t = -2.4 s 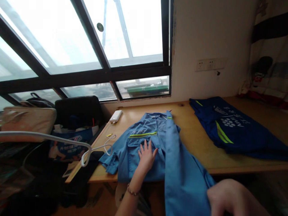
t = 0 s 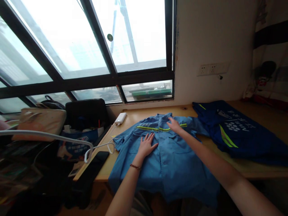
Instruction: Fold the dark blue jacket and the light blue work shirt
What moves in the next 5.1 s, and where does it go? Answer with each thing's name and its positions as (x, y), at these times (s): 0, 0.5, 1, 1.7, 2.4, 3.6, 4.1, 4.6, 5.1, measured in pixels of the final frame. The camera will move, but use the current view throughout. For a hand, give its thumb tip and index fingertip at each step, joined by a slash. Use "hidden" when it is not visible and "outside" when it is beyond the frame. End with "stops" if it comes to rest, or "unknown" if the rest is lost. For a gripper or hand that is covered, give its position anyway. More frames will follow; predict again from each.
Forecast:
left hand: (158, 144)/(155, 134) (157, 148)/(155, 139) (161, 132)/(159, 131) (160, 129)/(159, 129) (159, 128)/(159, 128) (159, 129)/(156, 128) (159, 131)/(155, 128) (160, 130)/(156, 128) (160, 127)/(158, 126)
right hand: (166, 123)/(167, 119) (177, 141)/(177, 139) (162, 134)/(165, 130) (166, 131)/(168, 133) (162, 129)/(160, 128) (161, 131)/(159, 129) (161, 131)/(159, 127) (163, 132)/(160, 128) (165, 143)/(165, 140)

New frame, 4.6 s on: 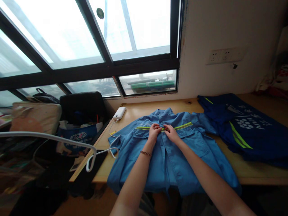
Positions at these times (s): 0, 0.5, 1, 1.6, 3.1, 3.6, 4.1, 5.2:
left hand: (162, 128)/(159, 126) (163, 124)/(161, 123) (165, 124)/(163, 121) (164, 139)/(162, 137) (166, 136)/(162, 134) (165, 136)/(161, 131) (168, 136)/(164, 131) (166, 129)/(164, 122)
right hand: (166, 131)/(163, 125) (169, 143)/(168, 140) (171, 135)/(170, 134) (169, 136)/(167, 136) (166, 138)/(166, 137) (170, 135)/(166, 134) (167, 134)/(167, 137) (165, 136)/(168, 134)

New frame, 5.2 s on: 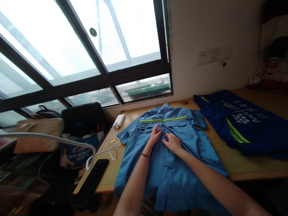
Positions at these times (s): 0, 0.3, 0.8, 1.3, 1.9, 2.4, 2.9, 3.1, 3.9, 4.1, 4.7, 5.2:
left hand: (163, 132)/(161, 125) (165, 137)/(165, 126) (164, 134)/(166, 132) (163, 136)/(164, 128) (164, 132)/(162, 125) (163, 133)/(163, 133) (163, 136)/(162, 137) (163, 136)/(161, 136) (161, 133)/(161, 133) stops
right hand: (163, 139)/(166, 137) (163, 141)/(167, 143) (169, 140)/(167, 139) (168, 145)/(168, 147) (167, 133)/(166, 135) (166, 133)/(164, 133) (164, 135)/(163, 139) (165, 134)/(163, 137) (167, 132)/(165, 132) stops

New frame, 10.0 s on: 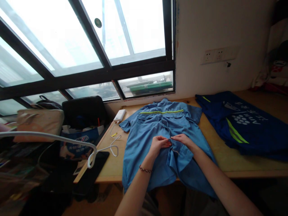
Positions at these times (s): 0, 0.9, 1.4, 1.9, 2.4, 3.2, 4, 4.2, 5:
left hand: (170, 140)/(168, 140) (166, 139)/(163, 137) (166, 141)/(161, 137) (166, 141)/(161, 137) (168, 142)/(164, 136) (168, 139)/(164, 135) (171, 138)/(169, 129) (166, 141)/(167, 135) (176, 150)/(176, 147)
right hand: (172, 138)/(171, 140) (167, 142)/(166, 137) (166, 144)/(165, 136) (166, 143)/(165, 136) (169, 138)/(171, 146) (162, 165)/(161, 153) (178, 137)/(175, 136) unknown

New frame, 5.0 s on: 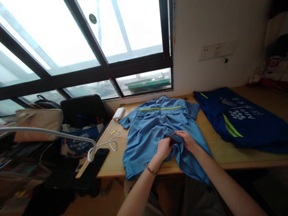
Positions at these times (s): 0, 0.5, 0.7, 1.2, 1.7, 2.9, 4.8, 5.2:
light blue work shirt: (164, 127) (164, 128) (164, 128) (164, 128) (164, 128) (164, 128) (166, 142) (166, 146)
left hand: (174, 145)/(173, 142) (170, 139)/(169, 139) (168, 137)/(167, 137) (168, 137)/(168, 137) (169, 137)/(169, 138) (171, 139)/(165, 135) (103, 205)/(114, 189) (127, 207)/(133, 186)
right hand: (175, 132)/(173, 134) (173, 135)/(173, 142) (174, 134)/(173, 139) (175, 133)/(173, 139) (170, 139)/(171, 139) (172, 135)/(171, 137) unknown

